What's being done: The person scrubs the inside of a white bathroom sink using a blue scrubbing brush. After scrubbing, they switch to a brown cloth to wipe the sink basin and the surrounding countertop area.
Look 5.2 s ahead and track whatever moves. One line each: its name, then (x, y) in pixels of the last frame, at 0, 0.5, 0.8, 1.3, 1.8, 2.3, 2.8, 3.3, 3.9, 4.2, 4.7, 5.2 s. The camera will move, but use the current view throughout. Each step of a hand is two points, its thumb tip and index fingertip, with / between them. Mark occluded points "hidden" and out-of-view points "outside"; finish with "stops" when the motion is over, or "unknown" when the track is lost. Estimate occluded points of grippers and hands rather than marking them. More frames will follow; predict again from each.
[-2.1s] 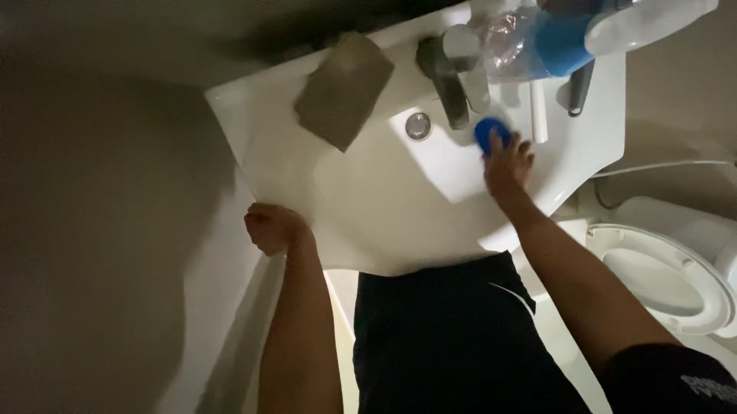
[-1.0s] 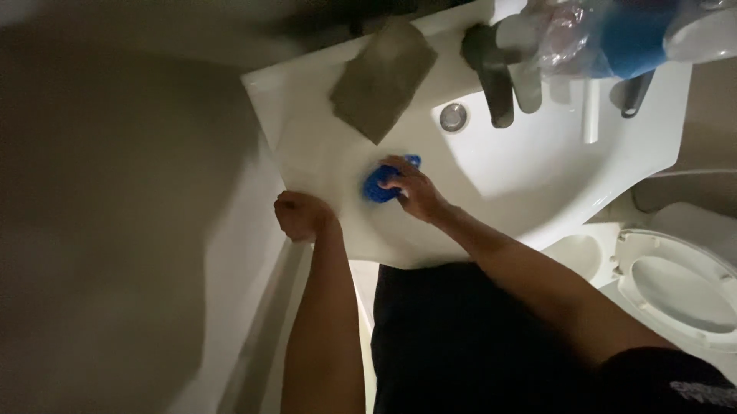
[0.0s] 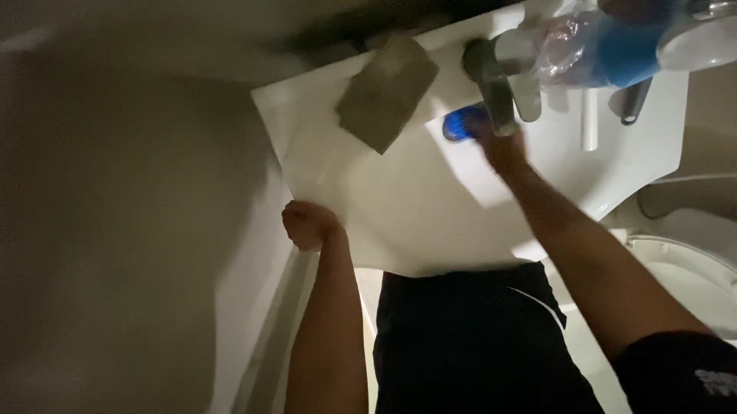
blue scrubbing brush: (472, 123) (395, 165) (429, 175) (477, 192) (485, 194) (503, 146) (440, 155) (397, 181) (396, 211) (430, 238) (388, 170) (452, 206)
right hand: (478, 132)/(476, 131) (389, 186)/(410, 165) (430, 190)/(435, 163) (476, 195)/(484, 189) (475, 212)/(489, 205) (502, 157)/(490, 147) (437, 161)/(434, 155) (407, 204)/(412, 176) (399, 234)/(399, 207) (445, 251)/(432, 229) (387, 193)/(395, 169) (455, 219)/(444, 204)

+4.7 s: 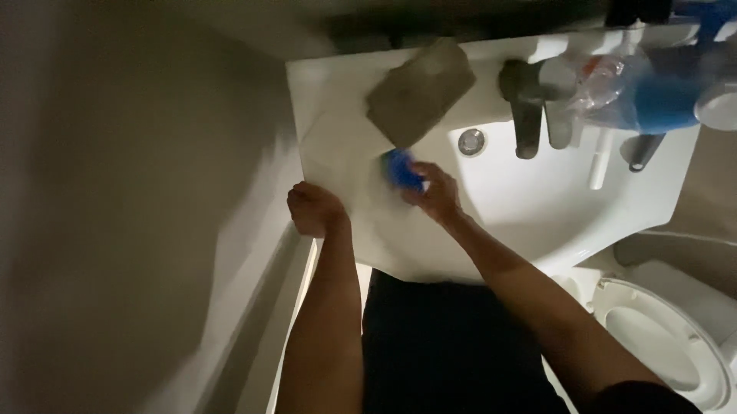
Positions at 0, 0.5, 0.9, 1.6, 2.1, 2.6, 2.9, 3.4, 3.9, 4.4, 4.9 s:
blue scrubbing brush: (403, 171) (457, 219) (417, 160) (404, 204) (514, 175) (568, 209) (639, 202) (701, 127) (701, 132) (577, 212) (532, 213)
left hand: (294, 185)/(309, 195) (299, 183)/(313, 193) (298, 187)/(311, 195) (293, 185)/(307, 191) (288, 186)/(303, 193) (283, 173)/(293, 184) (314, 192)/(304, 188) (411, 234)/(393, 243) (405, 241)/(387, 256) (409, 235)/(388, 250) (378, 239)/(345, 249)
right hand: (398, 193)/(409, 172) (458, 232)/(450, 215) (413, 172)/(422, 153) (406, 223)/(416, 203) (511, 194)/(523, 176) (567, 221)/(569, 207) (626, 219)/(649, 198) (685, 148)/(708, 119) (692, 154)/(707, 125) (591, 222)/(570, 211) (541, 222)/(525, 208)

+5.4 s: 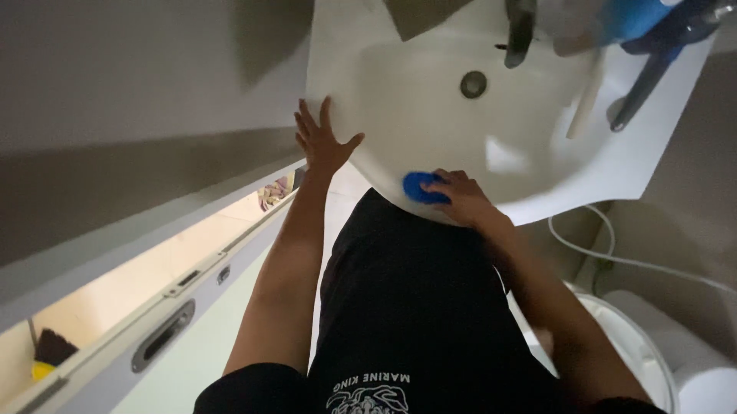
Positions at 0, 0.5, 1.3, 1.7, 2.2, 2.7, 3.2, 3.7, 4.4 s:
blue scrubbing brush: (427, 187) (413, 193) (404, 186) (483, 209) (463, 216) (396, 165) (447, 186) (493, 146) (516, 144)
left hand: (360, 138)/(325, 98) (349, 162)/(308, 95) (336, 165)/(312, 99) (318, 150)/(316, 100) (316, 148)/(317, 105) stops
right hand: (434, 202)/(424, 186) (421, 215)/(415, 196) (412, 205)/(407, 188) (487, 227)/(485, 209) (472, 233)/(466, 213) (393, 185)/(401, 167) (453, 196)/(454, 184) (483, 155)/(480, 148) (509, 151)/(512, 144)

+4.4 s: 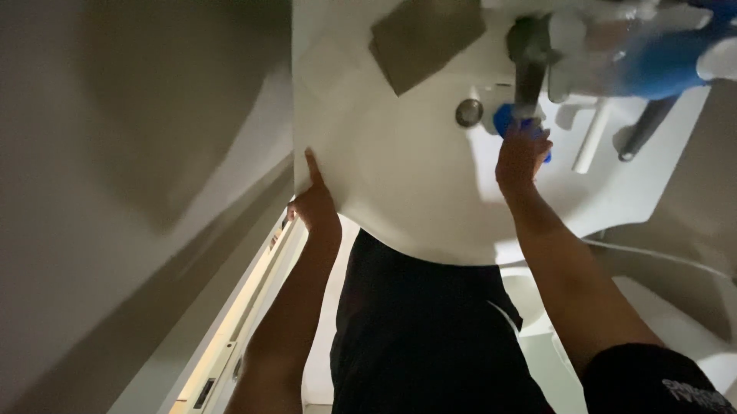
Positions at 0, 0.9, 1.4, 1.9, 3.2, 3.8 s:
blue scrubbing brush: (517, 129) (447, 207) (564, 202) (674, 135) (670, 171) (508, 213)
left hand: (315, 196)/(308, 152) (317, 193)/(305, 155) (315, 195)/(299, 155) (362, 193)/(340, 176) (413, 229)/(395, 230) (362, 213)/(368, 209)
right hand: (510, 137)/(512, 130) (452, 227)/(454, 208) (563, 221)/(567, 209) (658, 154)/(680, 133) (677, 186)/(665, 180) (523, 224)/(502, 209)

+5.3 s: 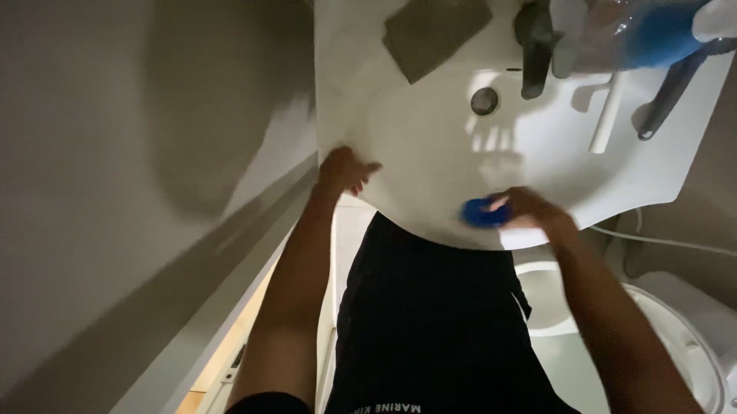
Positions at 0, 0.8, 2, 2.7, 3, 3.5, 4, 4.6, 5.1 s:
blue scrubbing brush: (486, 213) (454, 157) (479, 190) (649, 144) (640, 153) stops
brown cloth: (434, 34) (434, 34) (434, 34) (434, 34) (434, 34) (412, 16) (418, 116) (383, 113) (454, 145)
left hand: (375, 163)/(363, 180) (351, 135)/(362, 153) (332, 135)/(344, 151) (322, 126)/(342, 146) (331, 121)/(344, 147) (346, 119)/(351, 147) (339, 124)/(349, 152) (337, 127)/(347, 158) (332, 125)/(343, 157)
right hand: (487, 209)/(486, 201) (462, 171)/(458, 157) (479, 213)/(484, 186) (614, 155)/(669, 139) (475, 145)/(487, 129) (419, 22)/(448, 24) (416, 109)/(433, 93) (383, 120)/(382, 120) (448, 153)/(452, 147)

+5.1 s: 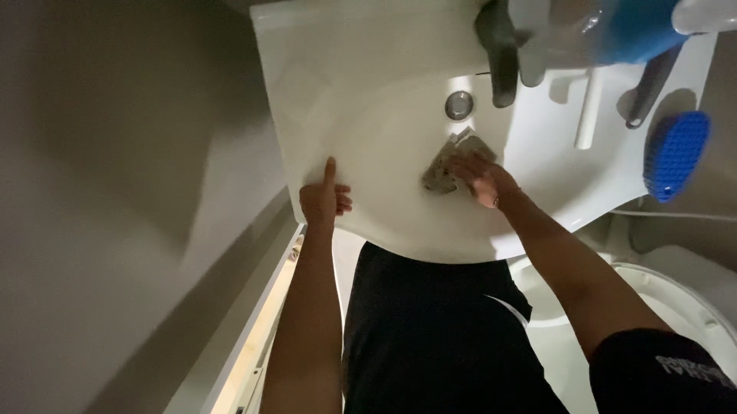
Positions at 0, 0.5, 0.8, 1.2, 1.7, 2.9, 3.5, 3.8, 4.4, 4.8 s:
brown cloth: (457, 162) (451, 147) (494, 167) (517, 164) (554, 174) (433, 213) (348, 213) (410, 213) (327, 44) (291, 111)
thin white soap bar: (302, 94) (302, 94) (302, 94) (302, 94) (302, 94) (302, 94) (302, 94) (302, 94) (250, 103) (194, 121)
left hand: (330, 161)/(345, 191) (327, 160)/(342, 190) (330, 163)/(343, 192) (334, 163)/(347, 192) (331, 165)/(343, 192) (322, 232)/(332, 233) (335, 276)/(342, 272) (290, 224)/(284, 221) (287, 130)/(278, 115) (213, 133)/(225, 135)
right hand: (453, 172)/(454, 163) (455, 168)/(452, 162) (486, 169)/(475, 160) (505, 177)/(500, 171) (544, 169)/(531, 177) (427, 214)/(408, 204) (361, 235)/(345, 232) (422, 218)/(421, 217) (361, 66)/(356, 56) (286, 152)/(302, 147)

